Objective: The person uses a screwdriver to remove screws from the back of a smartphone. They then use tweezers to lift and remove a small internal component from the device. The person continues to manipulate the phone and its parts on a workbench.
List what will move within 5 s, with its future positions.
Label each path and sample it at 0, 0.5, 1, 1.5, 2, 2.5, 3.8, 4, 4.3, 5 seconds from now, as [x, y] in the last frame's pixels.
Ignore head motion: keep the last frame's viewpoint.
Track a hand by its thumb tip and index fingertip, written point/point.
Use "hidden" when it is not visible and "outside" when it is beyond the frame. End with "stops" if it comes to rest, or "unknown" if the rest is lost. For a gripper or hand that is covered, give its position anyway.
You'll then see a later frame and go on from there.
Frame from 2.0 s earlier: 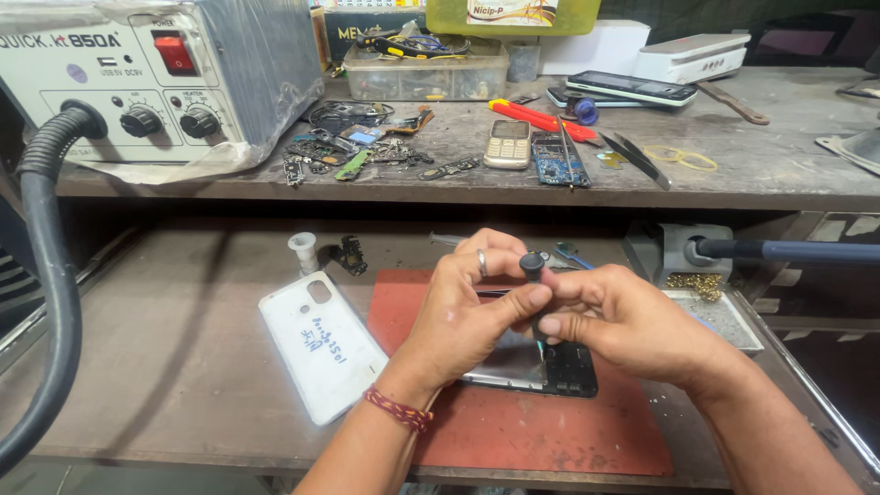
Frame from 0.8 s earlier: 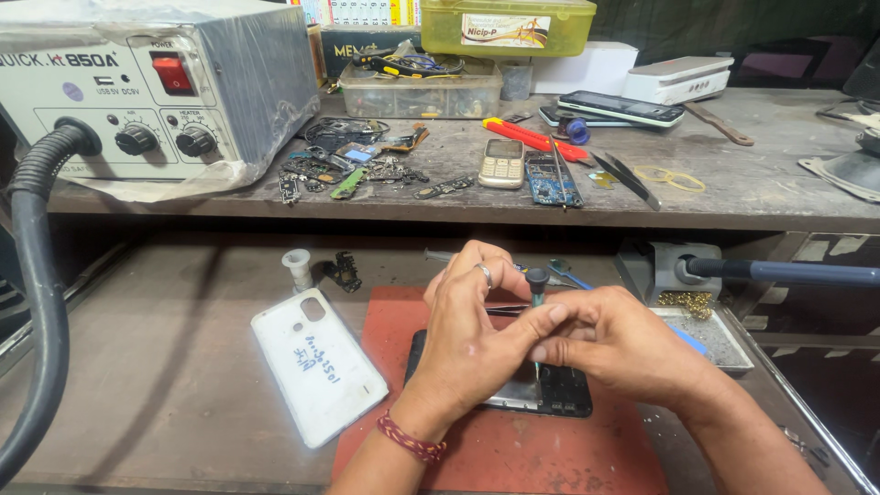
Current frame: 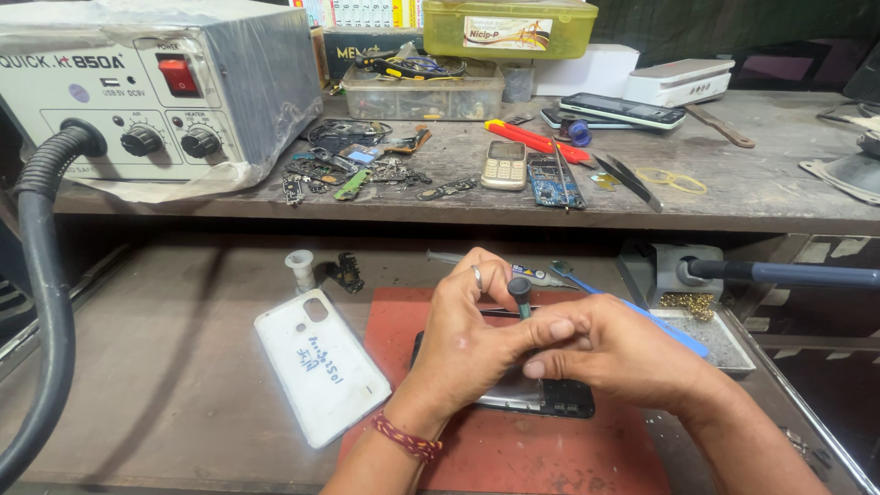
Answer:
teal and black precision screwdriver: [525, 316] [536, 323] [529, 322] [529, 313] [537, 309] [532, 318] [546, 284] [515, 292] [511, 325] [525, 331]
black tweezers: [502, 313] [502, 313] [502, 313] [502, 313] [502, 313] [502, 313] [502, 313] [502, 313] [502, 313] [519, 307]
left hand: [568, 325]/[494, 317] [543, 319]/[541, 304] [570, 336]/[503, 316] [553, 325]/[530, 312] [549, 312]/[552, 291] [570, 324]/[499, 315] [527, 274]/[499, 241] [506, 260]/[468, 236] [512, 273]/[504, 278] [517, 289]/[510, 289]
right hand: [533, 373]/[521, 362] [534, 361]/[514, 349] [531, 361]/[527, 356] [530, 364]/[515, 355] [538, 366]/[514, 347] [527, 362]/[525, 362] [536, 314]/[520, 291] [533, 328]/[531, 294] [534, 335]/[534, 310] [544, 315]/[533, 295]

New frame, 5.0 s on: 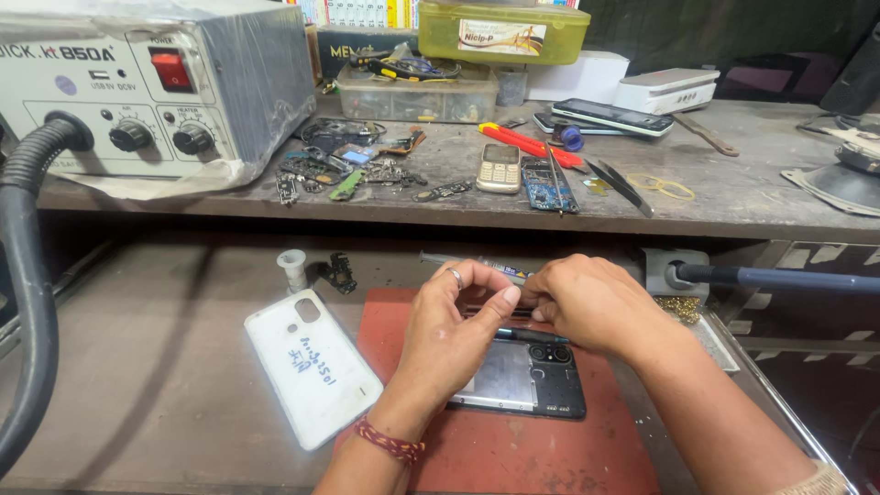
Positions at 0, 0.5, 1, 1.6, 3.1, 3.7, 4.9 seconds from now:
black tweezers: [520, 312] [568, 296] [543, 330] [540, 336] [545, 342] [541, 353] [516, 309]
black smartphone with no back cover: [500, 374] [504, 388] [501, 393] [503, 392] [510, 392] [510, 390] [494, 379]
left hand: [514, 294]/[506, 294] [510, 359]/[513, 341] [508, 372]/[515, 352] [507, 371]/[512, 357] [511, 372]/[514, 361] [508, 373]/[513, 362] [491, 347]/[503, 338]
right hand: [538, 320]/[528, 301] [562, 316]/[558, 303] [545, 347]/[540, 326] [539, 353]/[539, 331] [538, 355]/[543, 334] [536, 355]/[540, 332] [543, 318]/[534, 285]

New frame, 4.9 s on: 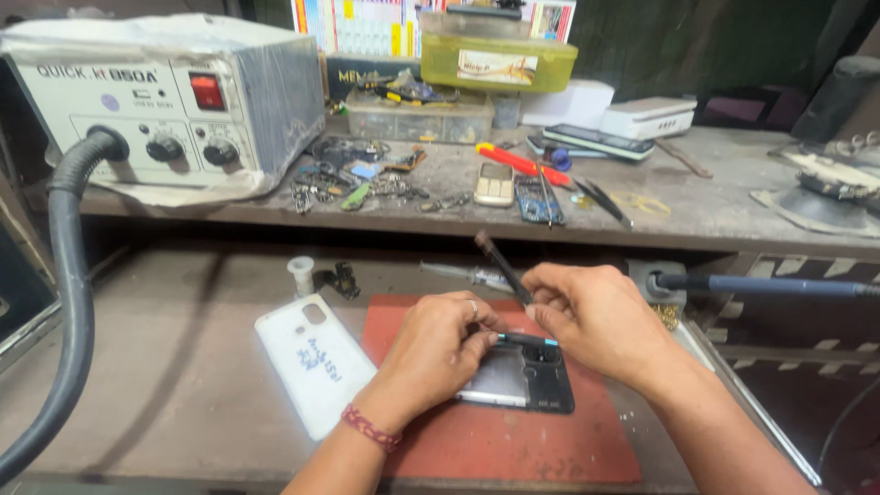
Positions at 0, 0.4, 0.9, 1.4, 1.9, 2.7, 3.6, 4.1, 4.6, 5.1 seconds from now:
teal and black precision screwdriver: [517, 338] [492, 325] [494, 304] [545, 296] [553, 305] [556, 316] [542, 314] [541, 305] [531, 275] [561, 255]
black tweezers: [512, 278] [509, 298] [534, 322] stops
left hand: [488, 339]/[499, 330] [473, 322]/[481, 307] [479, 293]/[482, 289] [498, 362]/[500, 333] [508, 379]/[506, 334] [512, 383]/[514, 323] [506, 375]/[517, 323] [492, 330]/[527, 326] [491, 324]/[523, 314] [491, 331]/[519, 323]
right hand: [535, 311]/[527, 282] [535, 314]/[520, 296] [511, 326]/[509, 298] [550, 302]/[555, 222] [552, 312]/[552, 240] [554, 326]/[554, 249] [543, 327]/[539, 252] [543, 323]/[541, 242] [534, 285]/[540, 210] [562, 265]/[579, 196]

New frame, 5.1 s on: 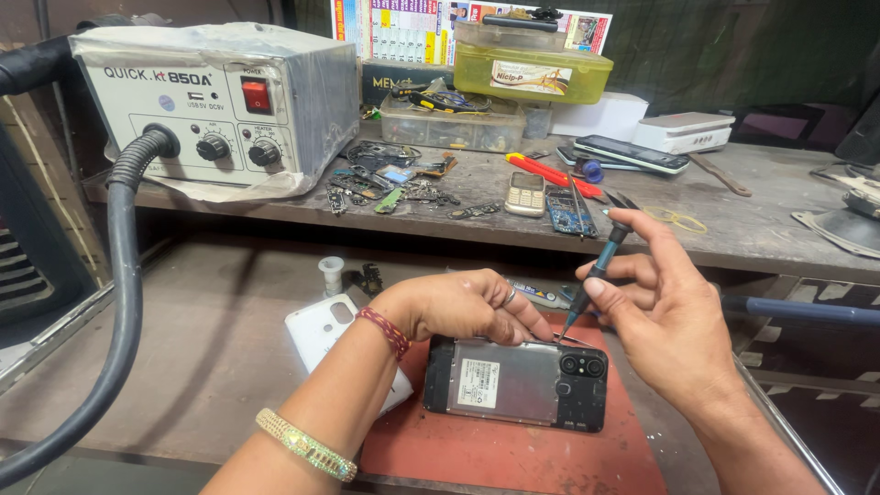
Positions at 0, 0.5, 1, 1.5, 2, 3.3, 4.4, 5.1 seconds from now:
teal and black precision screwdriver: [595, 275] [610, 281] [549, 320] [545, 312] stops
black tweezers: [567, 340] [567, 340] [567, 340] [559, 342] [559, 351] [562, 287] [552, 286] [555, 283]
left hand: [517, 346]/[546, 340] [521, 354]/[546, 344] [515, 359]/[540, 352] [515, 365]/[541, 355] [509, 361]/[531, 351] [509, 350]/[533, 347] [507, 342]/[530, 332] [492, 337]/[523, 332]
right hand: [595, 285]/[615, 216] [611, 286]/[633, 217] [569, 332]/[556, 316] [566, 355]/[555, 333] [569, 351]/[558, 334] [561, 310]/[550, 304] [549, 310]/[540, 301] [550, 308]/[543, 300]

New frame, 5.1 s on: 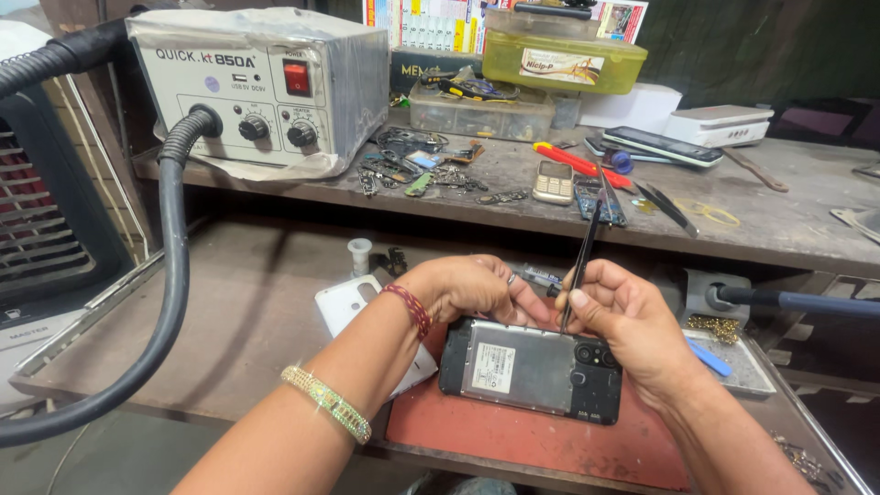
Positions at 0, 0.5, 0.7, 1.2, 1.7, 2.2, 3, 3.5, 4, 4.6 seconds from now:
black tweezers: [582, 264] [582, 267] [585, 259] [607, 270] [610, 277] [610, 276] [556, 257] [548, 257] [546, 253] [538, 255]
black smartphone with no back cover: [529, 370] [530, 375] [531, 376] [531, 377] [533, 379] [533, 379] [539, 374] [533, 376] [580, 386] [574, 386]
left hand: [512, 324]/[544, 320] [522, 327]/[540, 332] [529, 327]/[549, 331] [568, 349]/[558, 345] [561, 347]/[565, 343] [561, 348]/[565, 343] [526, 311]/[547, 309] [473, 323]/[503, 312] [516, 320]/[537, 306] [501, 327]/[526, 308]
right hand: [572, 296]/[565, 288] [569, 295]/[564, 288] [576, 291]/[568, 282] [601, 298]/[591, 292] [606, 308]/[596, 304] [606, 307]/[597, 300] [553, 296]/[546, 289] [541, 290]/[539, 289] [536, 289]/[526, 279] [532, 289]/[521, 284]

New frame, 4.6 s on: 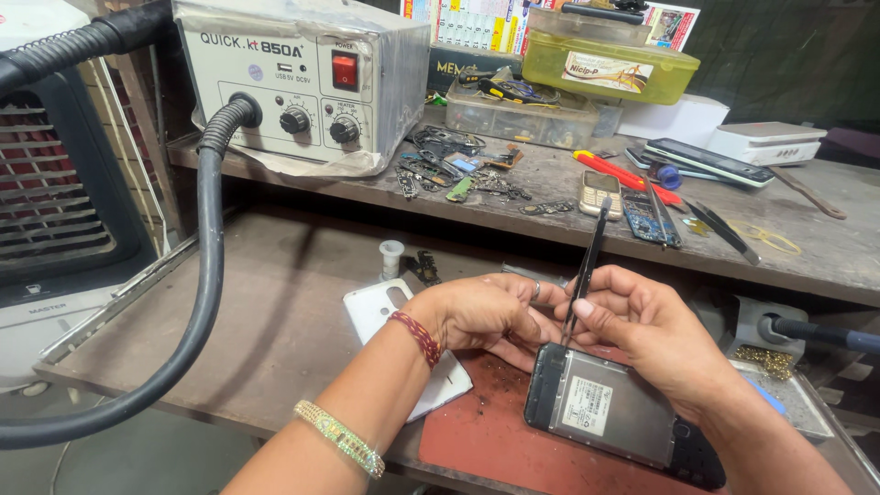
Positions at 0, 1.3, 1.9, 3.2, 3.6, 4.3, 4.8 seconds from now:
black tweezers: [587, 269] [599, 275] [607, 281] [600, 363] [612, 363] stops
left hand: [542, 343]/[569, 324] [537, 344]/[577, 315] [553, 353]/[584, 326] [555, 357]/[570, 358] [557, 339]/[582, 339] [545, 328]/[582, 325] [594, 376]/[594, 373]
right hand: [579, 305]/[565, 299] [586, 302]/[580, 295] [605, 311]/[593, 295] [608, 353]/[605, 355] [588, 364]/[583, 372] [592, 377]/[585, 384] [618, 341]/[626, 357]

